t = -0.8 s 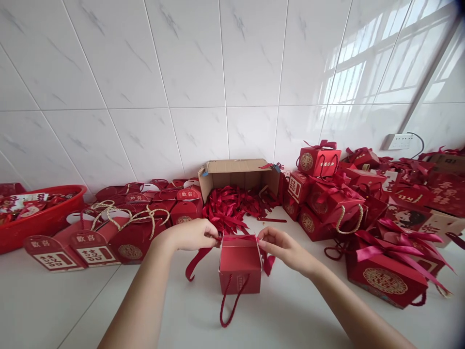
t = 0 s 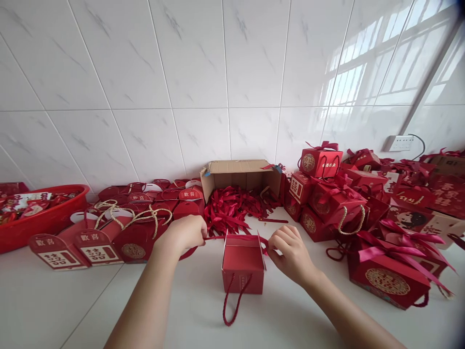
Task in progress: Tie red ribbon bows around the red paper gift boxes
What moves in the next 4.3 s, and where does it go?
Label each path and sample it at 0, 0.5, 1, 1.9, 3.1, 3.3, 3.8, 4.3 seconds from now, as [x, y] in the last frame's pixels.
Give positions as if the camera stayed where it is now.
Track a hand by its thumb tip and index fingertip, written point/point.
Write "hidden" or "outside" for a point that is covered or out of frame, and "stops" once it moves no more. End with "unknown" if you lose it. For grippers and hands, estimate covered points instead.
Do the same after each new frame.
red gift box with cord handles: [243, 265] [243, 265] [243, 265] [247, 268] [256, 279] stops
red satin ribbon: [242, 238] [242, 237] [243, 237] [246, 239] [254, 199] [253, 209] [242, 219] [262, 248]
left hand: [203, 245]/[207, 242] [216, 293]/[225, 290] [206, 236]/[205, 221] [217, 195]/[212, 213] [249, 202]/[234, 183] [253, 207]/[233, 182] [239, 203]/[238, 189] [198, 235]/[205, 216]
right hand: [271, 240]/[271, 253] [271, 264]/[264, 267] [280, 226]/[274, 219] [286, 175]/[287, 180] [268, 195]/[263, 195] [255, 215]/[243, 208] [261, 216]/[245, 220] [313, 241]/[316, 250]

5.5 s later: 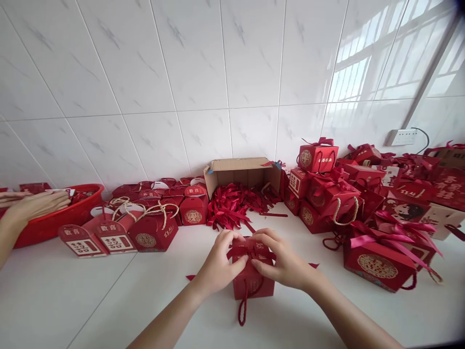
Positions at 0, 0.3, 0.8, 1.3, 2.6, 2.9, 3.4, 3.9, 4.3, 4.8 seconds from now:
red satin ribbon: [251, 249] [251, 252] [252, 252] [254, 251] [256, 242] [254, 240] [249, 233] [257, 234] [254, 237] [256, 239]
left hand: [244, 255]/[244, 244] [247, 254]/[236, 237] [247, 250]/[232, 257] [242, 249]/[226, 257] [241, 254]/[242, 233] [245, 244]/[238, 253] [259, 215]/[261, 241] [253, 235]/[252, 238] [256, 244]/[251, 240] [253, 241]/[250, 242]
right hand: [255, 262]/[246, 243] [265, 246]/[260, 238] [261, 249]/[280, 257] [272, 241]/[286, 252] [257, 236]/[259, 243] [256, 238]/[257, 248] [252, 248]/[253, 251] [254, 235]/[266, 252] [256, 234]/[267, 235] [256, 244]/[254, 247]

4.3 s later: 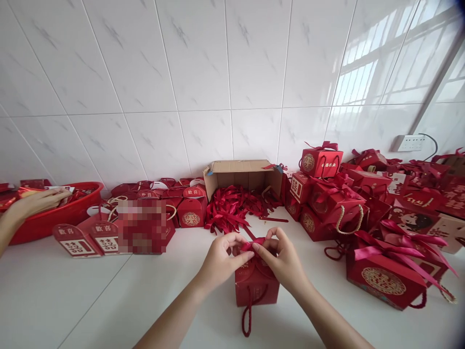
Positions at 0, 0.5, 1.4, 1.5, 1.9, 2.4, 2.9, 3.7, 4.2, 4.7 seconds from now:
red gift box with cord handles: [256, 278] [256, 279] [253, 281] [252, 283] [251, 284] [251, 286] stops
red satin ribbon: [253, 245] [254, 247] [252, 245] [253, 245] [253, 248] [255, 255] [254, 258] [254, 262] [256, 273] [258, 277]
left hand: [254, 253]/[249, 248] [251, 250]/[248, 250] [252, 254]/[250, 252] [252, 253]/[251, 251] [249, 249]/[251, 248] [249, 251]/[247, 252] [247, 255]/[246, 257] [246, 260]/[246, 261] [236, 256]/[244, 257] [246, 265]/[241, 267]
right hand: [255, 242]/[266, 243] [254, 253]/[252, 256] [255, 247]/[251, 264] [255, 250]/[253, 268] [258, 258]/[249, 262] [258, 264]/[246, 257] [263, 265]/[250, 263] [255, 252]/[251, 246] [255, 275]/[245, 275] [258, 273]/[244, 282]

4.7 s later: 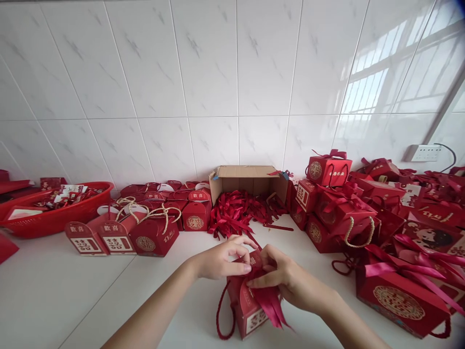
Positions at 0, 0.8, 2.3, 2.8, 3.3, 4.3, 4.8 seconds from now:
red satin ribbon: [262, 286] [258, 278] [257, 274] [256, 273] [256, 276] [258, 280] [257, 279]
left hand: [250, 273]/[245, 275] [242, 266]/[244, 273] [262, 281]/[249, 270] [256, 265]/[248, 268] [259, 273]/[250, 267] [261, 279]/[251, 276] [257, 279]/[251, 275]
right hand: [262, 282]/[247, 291] [259, 287]/[246, 291] [272, 261]/[272, 257] [270, 261]/[279, 273] [267, 263]/[280, 277] [271, 264]/[285, 273] [275, 253]/[284, 263]

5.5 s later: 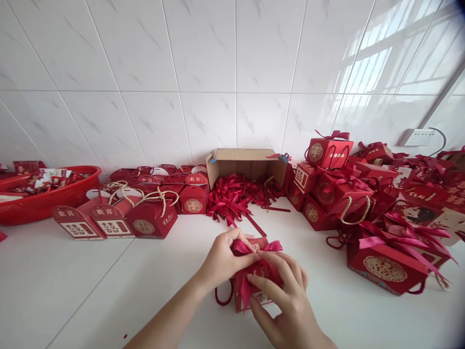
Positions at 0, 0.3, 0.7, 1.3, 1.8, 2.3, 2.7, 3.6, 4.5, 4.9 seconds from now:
red satin ribbon: [257, 254] [258, 253] [259, 253] [259, 257] [255, 256] [249, 254] [248, 263] [258, 260] [261, 256] [262, 259]
left hand: [260, 253]/[251, 252] [259, 253]/[249, 252] [259, 252]/[249, 251] [259, 254]/[250, 251] [255, 264]/[254, 242] [238, 288]/[228, 302] [222, 286]/[230, 297] [244, 257]/[243, 257] [262, 258]/[257, 260] [261, 263]/[254, 264]
right hand: [254, 289]/[249, 280] [253, 292]/[243, 287] [255, 294]/[243, 292] [284, 288]/[285, 284] [273, 254]/[268, 251] [256, 256]/[253, 262] [254, 259]/[253, 267] [272, 260]/[274, 253] [282, 261]/[270, 253] [287, 260]/[277, 254]

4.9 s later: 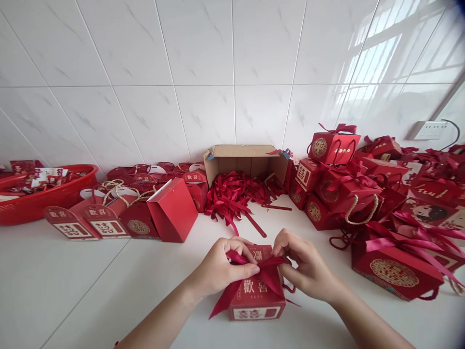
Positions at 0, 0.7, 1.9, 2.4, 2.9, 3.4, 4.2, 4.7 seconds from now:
red gift box with cord handles: [256, 288] [254, 291] hidden [348, 157] stops
red satin ribbon: [259, 267] [258, 268] hidden [365, 136] stops
red paper gift bag with window: [174, 211] [174, 211] [174, 211] [174, 211] [174, 211] [220, 229] [227, 253] [228, 253]
left hand: [260, 269]/[252, 270] [260, 273]/[251, 271] [225, 225]/[232, 234] [218, 226]/[210, 219] [174, 205]/[149, 200] [220, 239]/[217, 224] [206, 223]/[212, 218] [209, 229]/[212, 222]

